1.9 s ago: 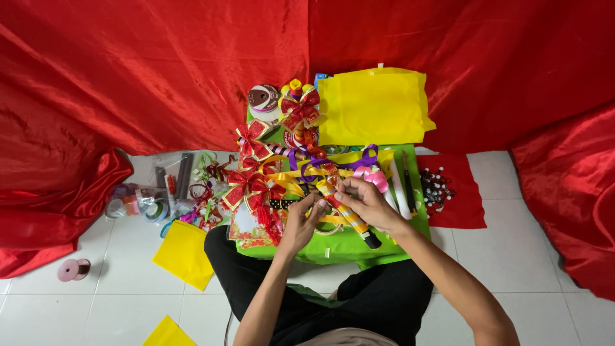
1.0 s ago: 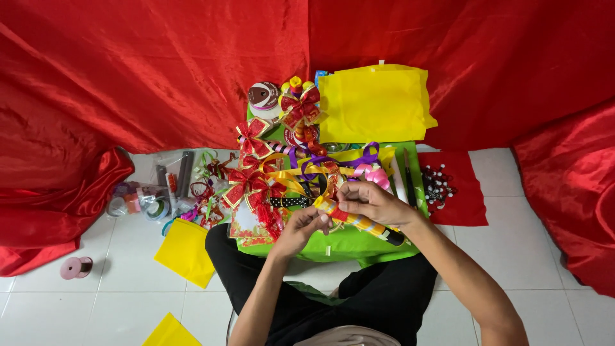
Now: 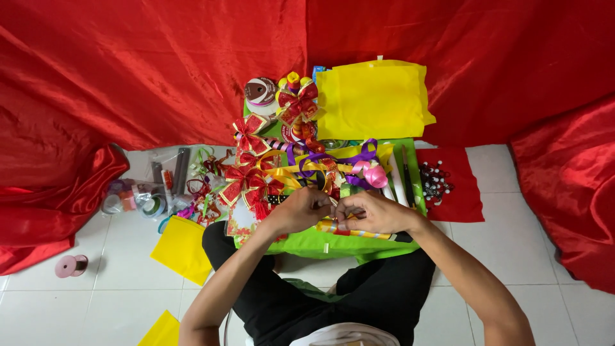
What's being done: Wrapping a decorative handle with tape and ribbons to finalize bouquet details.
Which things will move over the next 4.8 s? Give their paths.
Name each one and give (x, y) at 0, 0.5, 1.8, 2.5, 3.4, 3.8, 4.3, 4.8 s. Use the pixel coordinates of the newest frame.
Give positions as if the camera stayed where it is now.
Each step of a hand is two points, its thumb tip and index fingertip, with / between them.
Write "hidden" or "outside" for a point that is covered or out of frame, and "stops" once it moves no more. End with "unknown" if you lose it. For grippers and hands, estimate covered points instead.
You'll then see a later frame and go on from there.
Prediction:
yellow ribbon-wrapped handle with black tip: (362, 231) (363, 224) (338, 230) (335, 224) (313, 214) (312, 214) (314, 217) (317, 218)
left hand: (330, 211)/(328, 215) (332, 205)/(331, 208) (326, 204)/(325, 201) (326, 205)/(325, 202) (322, 194)/(322, 194) stops
right hand: (338, 230)/(341, 226) (337, 213)/(338, 211) (329, 201)/(333, 202) (338, 202)/(335, 196) (329, 192)/(329, 191) (333, 188)/(330, 187) (332, 192)/(332, 190) (327, 192)/(324, 185)

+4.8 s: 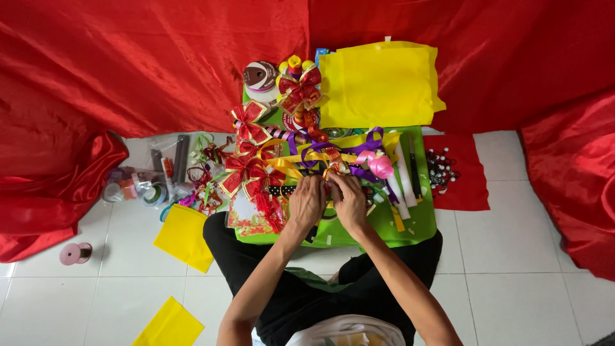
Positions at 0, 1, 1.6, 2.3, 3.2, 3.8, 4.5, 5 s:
right hand: (329, 181)/(326, 175) (326, 181)/(323, 176) (326, 184)/(327, 181) (328, 181)/(327, 179) (328, 180)/(330, 180) (324, 182)/(329, 184) (337, 175)/(334, 176) (347, 179)/(349, 181)

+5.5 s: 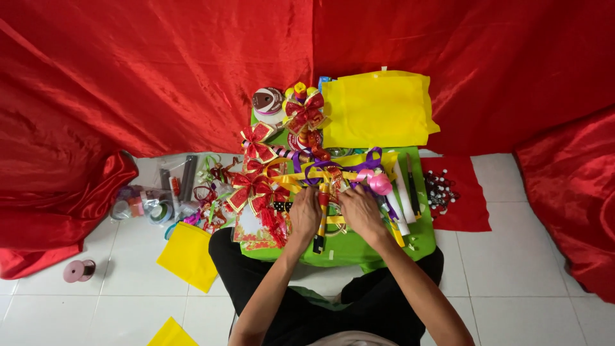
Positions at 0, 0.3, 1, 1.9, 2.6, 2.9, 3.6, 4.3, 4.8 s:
left hand: (317, 193)/(317, 197) (316, 194)/(316, 197) (316, 194)/(317, 199) (319, 200)/(317, 202) (325, 200)/(326, 199) (330, 199)/(328, 199) (326, 198)/(320, 205) (324, 197)/(320, 202) (321, 197)/(317, 201)
right hand: (344, 206)/(344, 205) (334, 203)/(332, 195) (332, 201)/(327, 199) (340, 201)/(339, 202) (341, 200)/(342, 202) (341, 195)/(341, 200) (332, 206)/(329, 199) (325, 203)/(323, 194) (326, 201)/(323, 196)

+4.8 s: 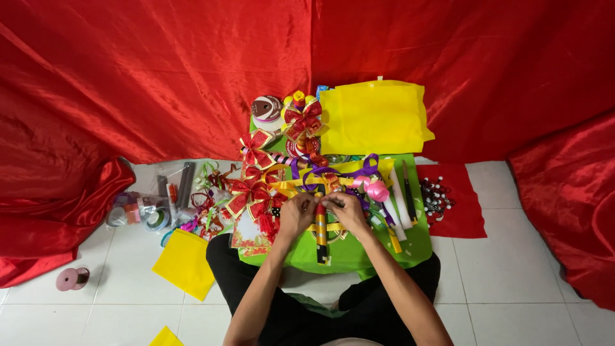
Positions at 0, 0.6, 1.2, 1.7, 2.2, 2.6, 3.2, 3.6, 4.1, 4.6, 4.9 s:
yellow ribbon-wrapped handle with black tip: (321, 228) (321, 229) (317, 227) (314, 228) (326, 230) (329, 231) (328, 231) (327, 232) (332, 230) stops

